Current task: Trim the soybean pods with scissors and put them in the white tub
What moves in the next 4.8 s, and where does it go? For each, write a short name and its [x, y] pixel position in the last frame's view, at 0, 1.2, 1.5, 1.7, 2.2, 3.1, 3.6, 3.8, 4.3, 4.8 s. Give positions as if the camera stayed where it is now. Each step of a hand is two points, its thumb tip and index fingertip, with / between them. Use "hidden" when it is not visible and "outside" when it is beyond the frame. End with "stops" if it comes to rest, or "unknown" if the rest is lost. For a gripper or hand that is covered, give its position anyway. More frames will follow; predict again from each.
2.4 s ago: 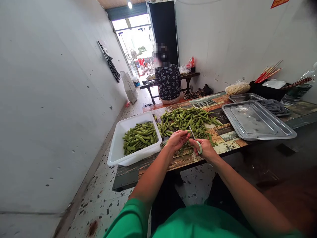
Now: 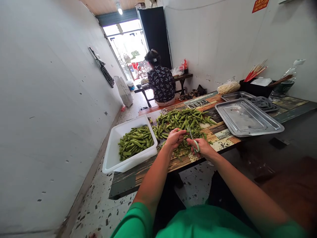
scissors with pale green handles: [194, 141] [198, 145] [196, 142] [195, 142] [194, 143] [197, 142] [199, 143] [199, 143] [203, 142] [200, 141]
left hand: [187, 131]/[180, 132] [181, 135]/[180, 133] [184, 132]/[180, 132] [184, 130]/[179, 132] [187, 132]/[186, 130] [187, 129]/[187, 131] [192, 136]/[191, 140] [193, 138]/[191, 142] [142, 121]/[134, 114] [166, 136]/[168, 137]
right hand: [185, 140]/[189, 146] [189, 143]/[193, 150] [188, 140]/[191, 147] [188, 143]/[196, 146] [188, 142]/[196, 149] [189, 142]/[194, 146] [194, 145]/[197, 142] [194, 146]/[197, 145] [195, 142]/[200, 147] [194, 143]/[199, 147]

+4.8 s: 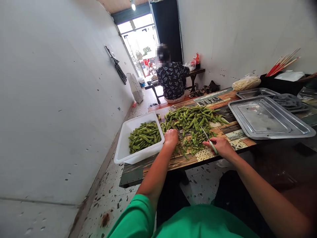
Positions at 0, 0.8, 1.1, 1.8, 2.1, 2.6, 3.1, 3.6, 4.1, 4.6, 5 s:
scissors with pale green handles: [209, 141] [205, 140] [204, 140] [201, 141] [201, 141] [204, 139] [206, 141] stops
white plastic tub: [140, 138] [140, 138] [140, 138] [140, 138] [140, 138] [140, 138] [140, 138] [140, 137] [137, 131] stops
left hand: [174, 133]/[176, 134] [195, 133]/[196, 132] [194, 135]/[195, 134] [192, 129]/[186, 130] [193, 130]/[187, 130] [196, 133]/[190, 133] [152, 126]/[148, 120] [138, 147]/[139, 153] [152, 137]/[154, 134] [177, 124]/[172, 124] [180, 128]/[178, 120]
right hand: [203, 142]/[208, 147] [197, 140]/[204, 146] [196, 141]/[205, 148] [192, 140]/[196, 146] [192, 140]/[198, 147] [195, 140]/[199, 145] [199, 142]/[202, 146] stops

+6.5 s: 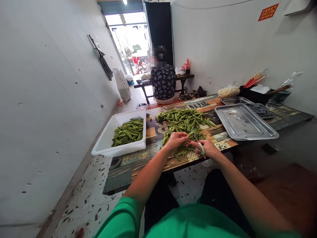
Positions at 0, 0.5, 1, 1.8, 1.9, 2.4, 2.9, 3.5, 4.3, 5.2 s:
green soybean pod: [190, 135] [189, 133] [185, 134] [144, 124] [127, 119] hidden hidden hidden hidden hidden
left hand: [190, 137]/[188, 136] [189, 137]/[186, 137] [185, 130]/[180, 132] [147, 121]/[145, 122] [131, 122]/[124, 120] [165, 139]/[165, 139] [183, 137]/[181, 138] [187, 135]/[183, 136] [185, 133]/[179, 137] [185, 130]/[185, 129]
right hand: [190, 144]/[195, 149] [188, 142]/[192, 146] [185, 146]/[190, 150] [191, 141]/[192, 147] [192, 140]/[193, 147] [188, 145]/[189, 150] [185, 145]/[189, 150] [188, 144]/[191, 150] [185, 146]/[189, 152] [190, 144]/[193, 149]

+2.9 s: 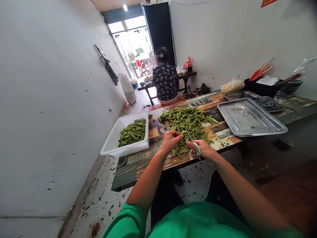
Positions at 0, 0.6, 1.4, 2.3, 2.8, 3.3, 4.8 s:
green soybean pod: hidden hidden hidden [185, 126] [188, 132] [186, 132] hidden
left hand: [183, 136]/[182, 137] [187, 133]/[183, 134] [185, 131]/[179, 135] [185, 128]/[186, 128] [190, 133]/[189, 135] [188, 130]/[185, 131] [183, 133]/[182, 133]

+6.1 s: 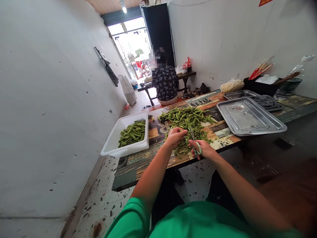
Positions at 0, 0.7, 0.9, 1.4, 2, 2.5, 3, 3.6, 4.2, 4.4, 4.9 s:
green soybean pod: [187, 132] [139, 120] hidden hidden hidden hidden hidden hidden hidden hidden hidden
green soybean pod: hidden hidden hidden hidden hidden hidden hidden hidden hidden [177, 135] [183, 137]
left hand: [190, 130]/[185, 132] [143, 120]/[140, 118] [157, 125]/[159, 121] [173, 131]/[174, 130] [186, 136]/[185, 136] [185, 126]/[177, 129] [187, 128]/[180, 132] [156, 125]/[155, 119] [172, 138]/[174, 137] [176, 137]/[178, 135] [181, 140]/[183, 139]
right hand: [187, 140]/[190, 146] [191, 138]/[193, 145] [190, 139]/[192, 145] [187, 142]/[189, 147] [186, 144]/[191, 149] [188, 140]/[189, 147] [185, 141]/[189, 147] [188, 140]/[191, 146] [183, 145]/[187, 150] [182, 145]/[186, 150] [183, 147]/[190, 153]

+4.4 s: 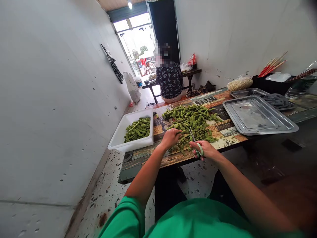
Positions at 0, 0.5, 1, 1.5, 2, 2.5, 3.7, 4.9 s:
green soybean pod: [182, 133] [188, 135] [189, 133] [191, 136] [185, 134] hidden hidden hidden
left hand: [181, 134]/[183, 133] [186, 137]/[188, 136] [190, 132]/[184, 132] [193, 134]/[188, 135] [183, 131]/[180, 132] [173, 137]/[176, 138] [186, 127]/[183, 128] [173, 145]/[171, 145]

